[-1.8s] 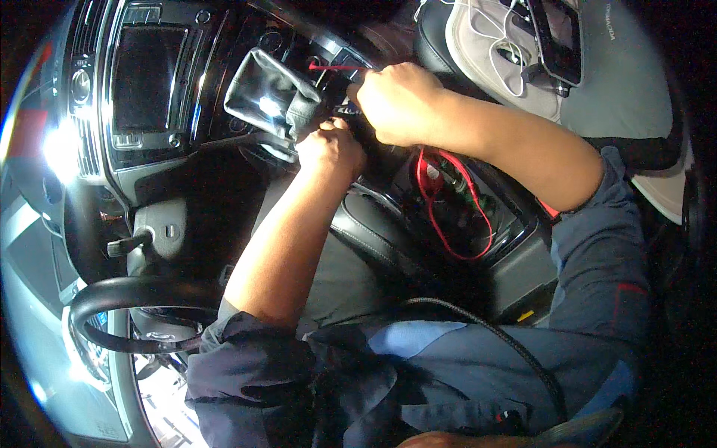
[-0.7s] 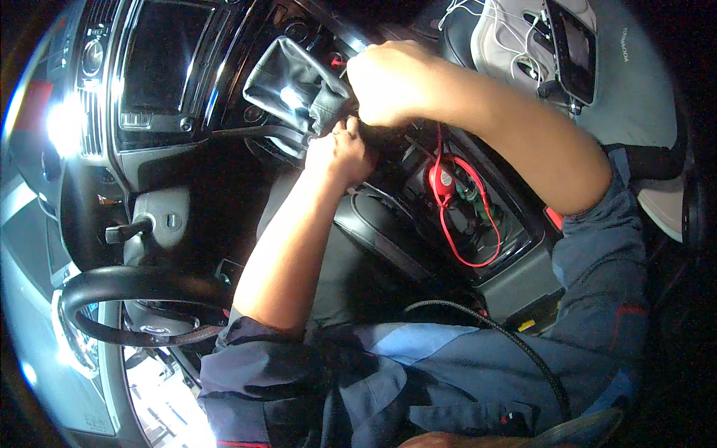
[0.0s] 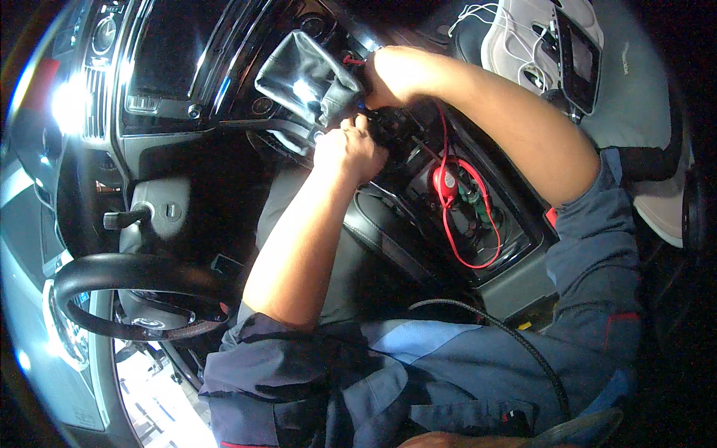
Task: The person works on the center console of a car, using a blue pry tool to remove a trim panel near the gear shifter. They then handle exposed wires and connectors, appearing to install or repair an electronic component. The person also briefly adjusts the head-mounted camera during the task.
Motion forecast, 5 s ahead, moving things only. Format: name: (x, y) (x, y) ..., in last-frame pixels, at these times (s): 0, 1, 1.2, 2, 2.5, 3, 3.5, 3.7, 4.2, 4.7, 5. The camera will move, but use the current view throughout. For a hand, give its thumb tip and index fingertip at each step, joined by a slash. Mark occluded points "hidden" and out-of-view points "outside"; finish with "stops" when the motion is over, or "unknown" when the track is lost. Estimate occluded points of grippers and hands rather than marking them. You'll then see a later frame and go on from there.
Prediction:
blue-handled pry tool: (363, 105) (382, 94) (390, 91) (390, 96) (389, 100) (391, 102) (392, 105) (393, 106) (388, 106) (382, 105) (381, 105)
left hand: (377, 151)/(358, 124) (377, 147)/(362, 130) (379, 147)/(364, 127) (383, 143)/(369, 124) (386, 145)/(367, 124) (382, 152)/(354, 127) (373, 144)/(354, 126) (369, 139)/(353, 119) (358, 128)/(345, 110) (350, 133)/(342, 116) (344, 136)/(333, 113)
right hand: (375, 104)/(385, 91) (400, 100)/(399, 83) (409, 91)/(411, 82) (386, 93)/(391, 86) (407, 97)/(397, 82) (408, 100)/(396, 84) (411, 110)/(402, 96) (411, 108)/(400, 92) (408, 110)/(396, 91) (406, 107)/(385, 90) (402, 108)/(382, 89)

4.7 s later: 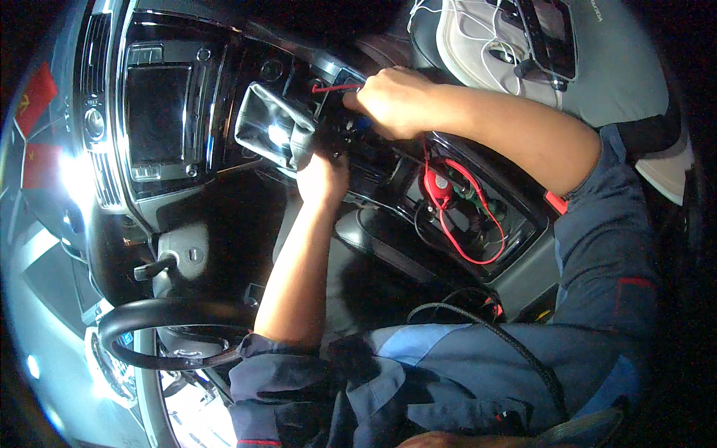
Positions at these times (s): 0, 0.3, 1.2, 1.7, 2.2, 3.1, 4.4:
blue-handled pry tool: (361, 122) (360, 122) (360, 113) (363, 114) (365, 98) (371, 92) (516, 60)
left hand: (343, 153)/(332, 138) (338, 158)/(323, 138) (335, 149)/(320, 133) (341, 146)/(325, 133) (330, 149)/(321, 135) (349, 135)/(342, 114) (322, 266)/(316, 261)
right hand: (384, 119)/(361, 107) (381, 120)/(358, 107) (382, 106)/(370, 94) (387, 105)/(378, 95) (388, 100)/(380, 86) (392, 96)/(386, 79) (507, 38)/(516, 23)

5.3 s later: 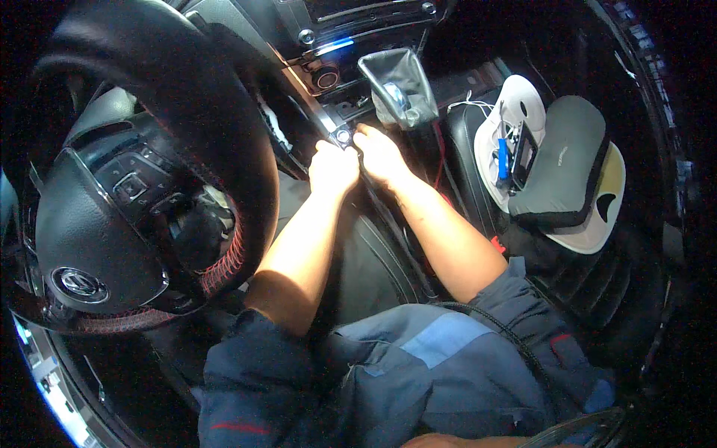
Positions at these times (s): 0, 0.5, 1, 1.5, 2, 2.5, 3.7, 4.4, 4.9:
glossy black console trim panel: (403, 179) (396, 179) (397, 178) (397, 183) (393, 181) (393, 184) (405, 203) stops
left hand: (355, 148)/(325, 151) (345, 150)/(315, 151) (324, 137)/(329, 144) (301, 127)/(326, 127) (297, 124)/(328, 122) (294, 128)/(323, 125) (312, 130)/(329, 143) (392, 204)/(390, 178) (395, 218)/(392, 181)
right hand: (355, 140)/(356, 128) (343, 142)/(351, 140) (341, 137)/(347, 137) (330, 145)/(354, 129) (341, 154)/(354, 133) (340, 158)/(354, 128) (395, 197)/(397, 186) (403, 197)/(403, 177) (409, 196)/(407, 172)

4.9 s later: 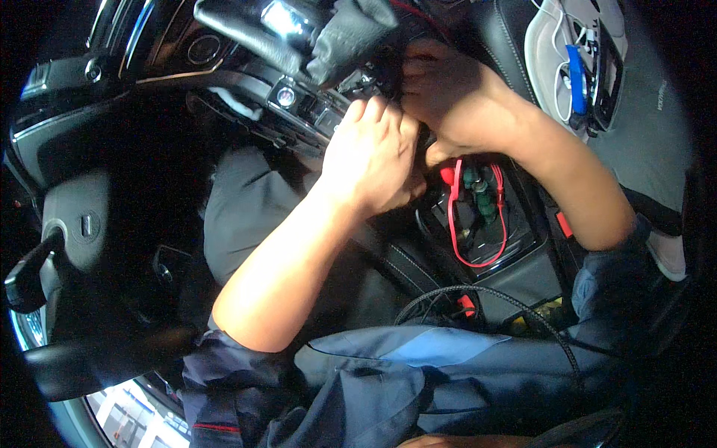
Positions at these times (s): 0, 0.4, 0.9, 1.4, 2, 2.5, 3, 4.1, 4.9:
glossy black console trim panel: (431, 151) (432, 157) (433, 156) (414, 144) (414, 133) (422, 130) (425, 125) (418, 116) (415, 114)
left hand: (414, 179)/(401, 125) (416, 174)/(398, 132) (413, 175)/(396, 135) (346, 160)/(334, 111) (300, 96)/(321, 94) (310, 90)/(343, 82) (319, 83)/(340, 82) (318, 81)/(332, 84) (296, 77)/(336, 80)
right hand: (430, 146)/(421, 108) (440, 143)/(432, 108) (442, 147)/(433, 115) (404, 141)/(396, 99) (344, 142)/(384, 87) (361, 143)/(394, 89) (359, 144)/(391, 92) (346, 117)/(368, 67) (349, 114)/(367, 77)

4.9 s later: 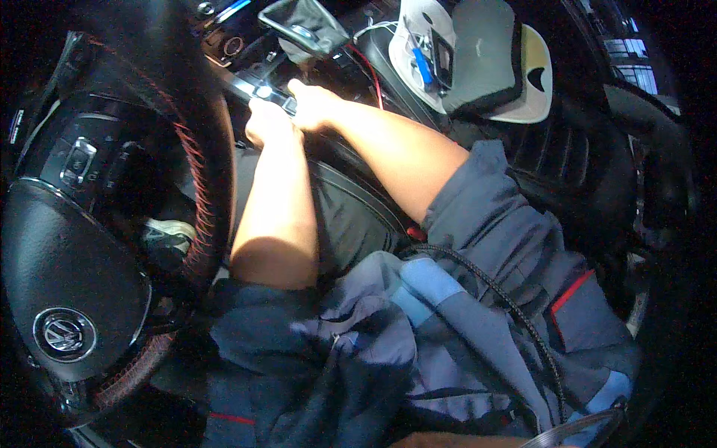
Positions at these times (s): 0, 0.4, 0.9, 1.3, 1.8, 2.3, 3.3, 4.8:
left hand: (250, 99)/(273, 104) (251, 101)/(270, 109) (269, 97)/(285, 109) (267, 101)/(285, 112) (293, 104)/(301, 121) (288, 110)/(299, 131) (280, 111)/(276, 132) (288, 115)/(274, 140)
right hand: (287, 123)/(296, 98) (300, 130)/(305, 93) (419, 150)/(424, 137) (419, 148)/(420, 133) (378, 111)/(384, 96) (340, 64)/(356, 59) (321, 84)/(334, 69) (332, 79)/(343, 62)

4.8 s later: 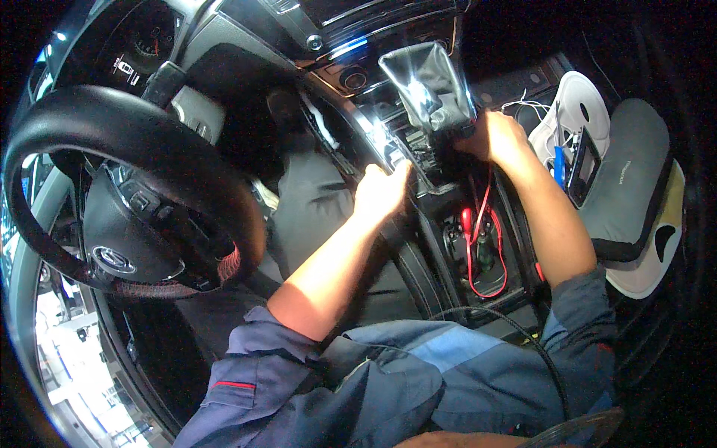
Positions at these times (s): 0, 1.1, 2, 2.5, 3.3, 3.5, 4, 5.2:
gear shifter with leather boot: (428, 90) (431, 83) (441, 81) (441, 81) (429, 73) (447, 87) (478, 134) (478, 180)
glossy black console trim panel: (446, 188) (423, 228) (423, 228) (423, 228) (423, 228) (423, 228) (423, 228) (442, 197)
left hand: (405, 163)/(385, 180) (371, 271)/(361, 266) (356, 275)/(349, 271) (357, 276)/(351, 272) (354, 275)/(349, 270) (354, 273)/(349, 269) (355, 275)/(348, 270) (402, 116)/(398, 99)
right hand: (462, 147)/(482, 130) (412, 110)/(427, 68) (384, 179)/(393, 128) (387, 176)/(396, 129) (419, 100)/(429, 67) (431, 114)/(445, 86) (451, 158)/(473, 133) (433, 91)/(445, 88)

